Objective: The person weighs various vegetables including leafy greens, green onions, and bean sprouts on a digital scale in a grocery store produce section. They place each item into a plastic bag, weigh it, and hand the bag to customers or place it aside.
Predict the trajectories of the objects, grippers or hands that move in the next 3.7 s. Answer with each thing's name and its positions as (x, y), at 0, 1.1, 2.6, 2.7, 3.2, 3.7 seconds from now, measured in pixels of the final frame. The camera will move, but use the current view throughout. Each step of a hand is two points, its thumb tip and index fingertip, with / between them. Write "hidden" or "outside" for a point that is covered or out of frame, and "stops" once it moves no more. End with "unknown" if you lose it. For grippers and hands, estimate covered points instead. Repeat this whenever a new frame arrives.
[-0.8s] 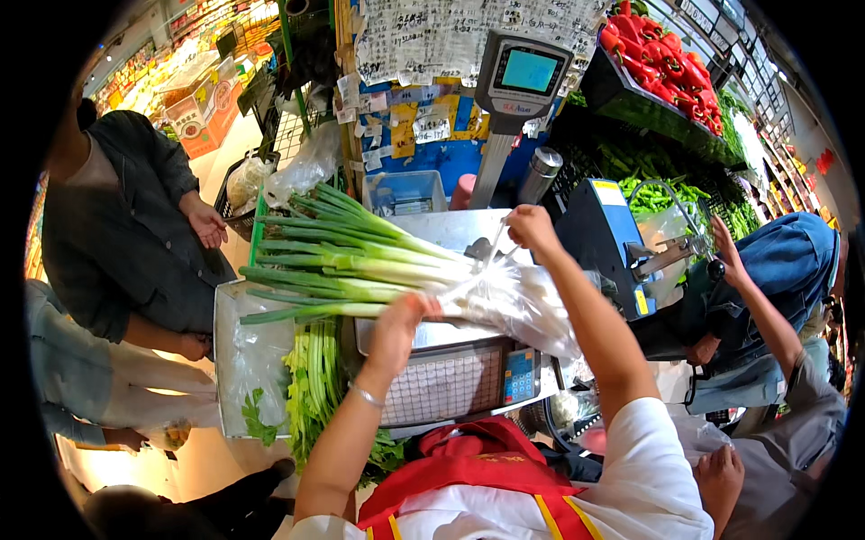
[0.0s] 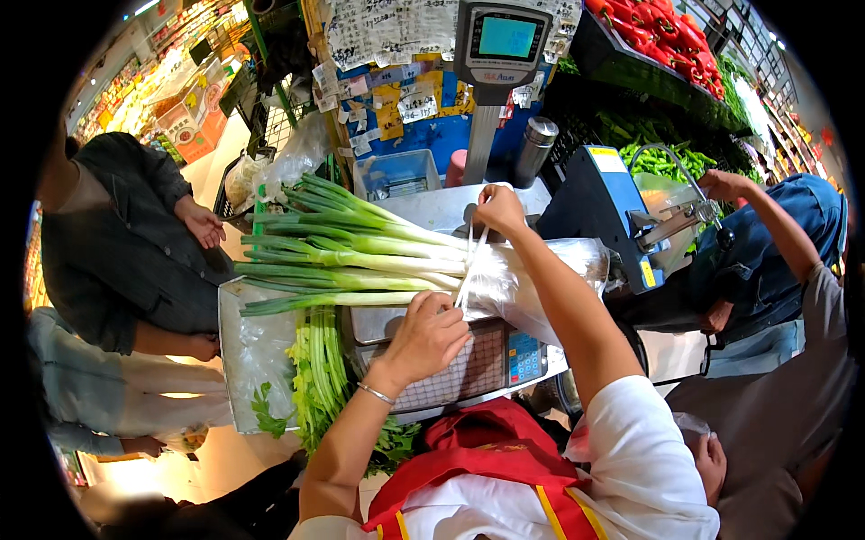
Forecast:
bunch of green onions: (395, 263) (428, 258) (463, 262) stops
clear plastic bag: (527, 281) (510, 277) (535, 279) stops
left hand: (469, 334)/(454, 334) (448, 314)/(448, 296) (429, 312)/(410, 266) (424, 324)/(405, 282) (417, 383)/(406, 356) (415, 386)/(408, 359)
right hand: (479, 209)/(487, 207) (478, 206)/(486, 203) (517, 375)/(539, 351) (516, 374)/(539, 351) (521, 368)/(536, 351) (523, 363)/(537, 347)

